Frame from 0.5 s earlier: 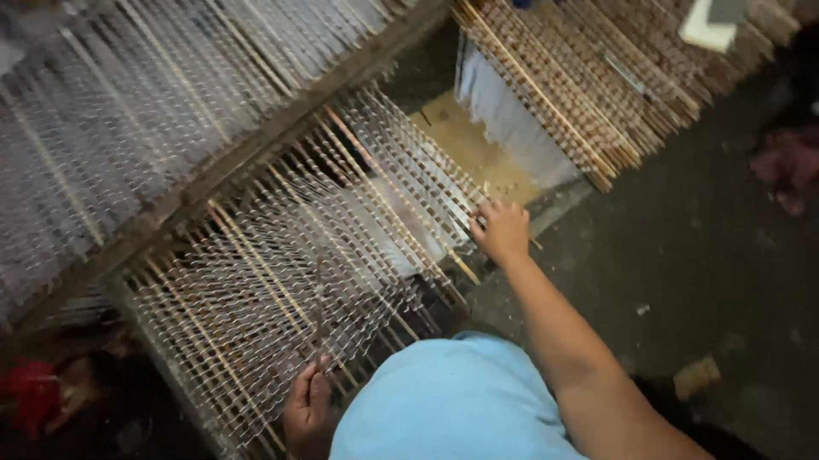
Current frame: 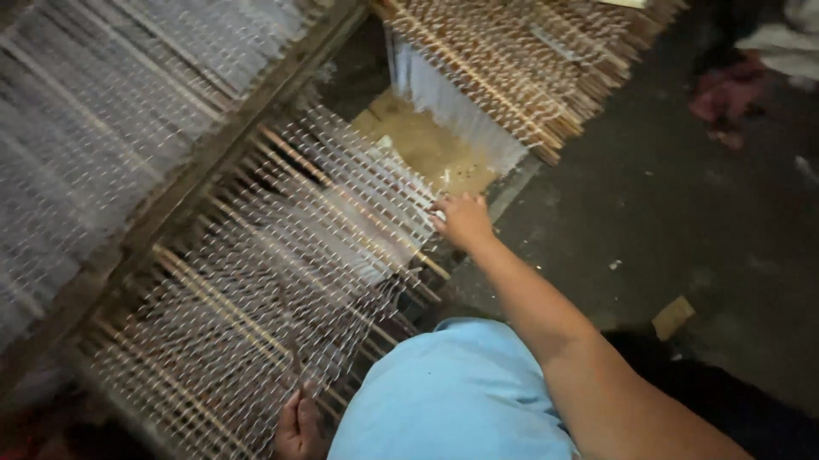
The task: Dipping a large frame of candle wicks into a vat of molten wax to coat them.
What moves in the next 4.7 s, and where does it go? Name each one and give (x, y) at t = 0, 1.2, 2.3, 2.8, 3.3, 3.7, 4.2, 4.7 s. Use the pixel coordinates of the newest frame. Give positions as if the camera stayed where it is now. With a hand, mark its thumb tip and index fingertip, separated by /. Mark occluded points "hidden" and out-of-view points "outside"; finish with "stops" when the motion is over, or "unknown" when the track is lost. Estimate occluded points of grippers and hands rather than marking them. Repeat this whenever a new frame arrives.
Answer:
thin wax-crusted stick: (289, 335) (364, 286) (359, 283) (324, 280) (272, 276) outside outside outside
bunch of three wooden rods with white string wicks: (463, 87) (464, 78) (445, 80) (446, 72) (496, 106) outside outside outside
left hand: (303, 402)/(309, 384) (365, 359)/(365, 343) (359, 359)/(357, 345) unknown
right hand: (431, 220)/(432, 212) (527, 138)/(531, 136) (476, 139)/(485, 139) (485, 121)/(496, 118) (590, 168)/(618, 155) outside outside outside

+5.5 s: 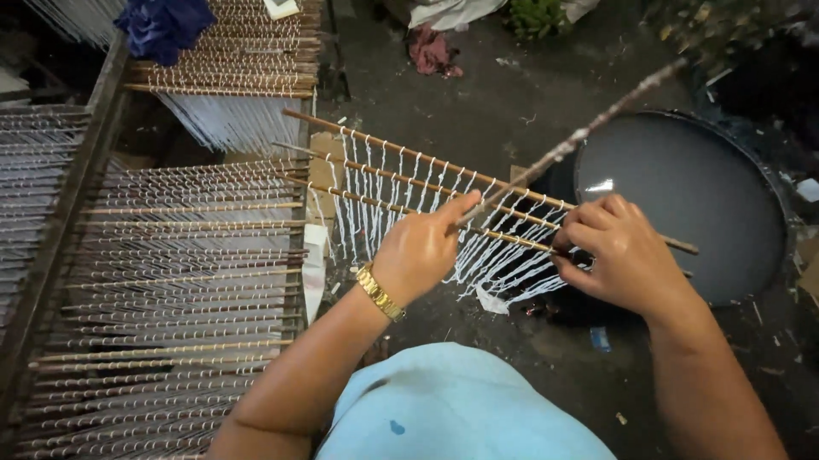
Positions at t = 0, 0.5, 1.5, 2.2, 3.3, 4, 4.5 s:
thin wax-crusted stick: (569, 143) (423, 108) (455, 122) (414, 88) (477, 89) (449, 95) (471, 71)
bunch of three wooden rods with white string wicks: (442, 198) (458, 201) (487, 196) (504, 187) (524, 179) (532, 189) (550, 183)
left hand: (445, 232)/(470, 194) (377, 212)/(394, 186) (384, 221)/(394, 178) (366, 195)/(371, 153) (394, 193)/(405, 151) (401, 172)/(408, 152) (421, 160)/(419, 167)
right hand: (560, 259)/(563, 250) (571, 259)/(572, 249) (608, 263)/(607, 252) (627, 265)/(629, 254) (656, 262)/(663, 253) (661, 273)/(662, 259) (679, 279)/(684, 265)

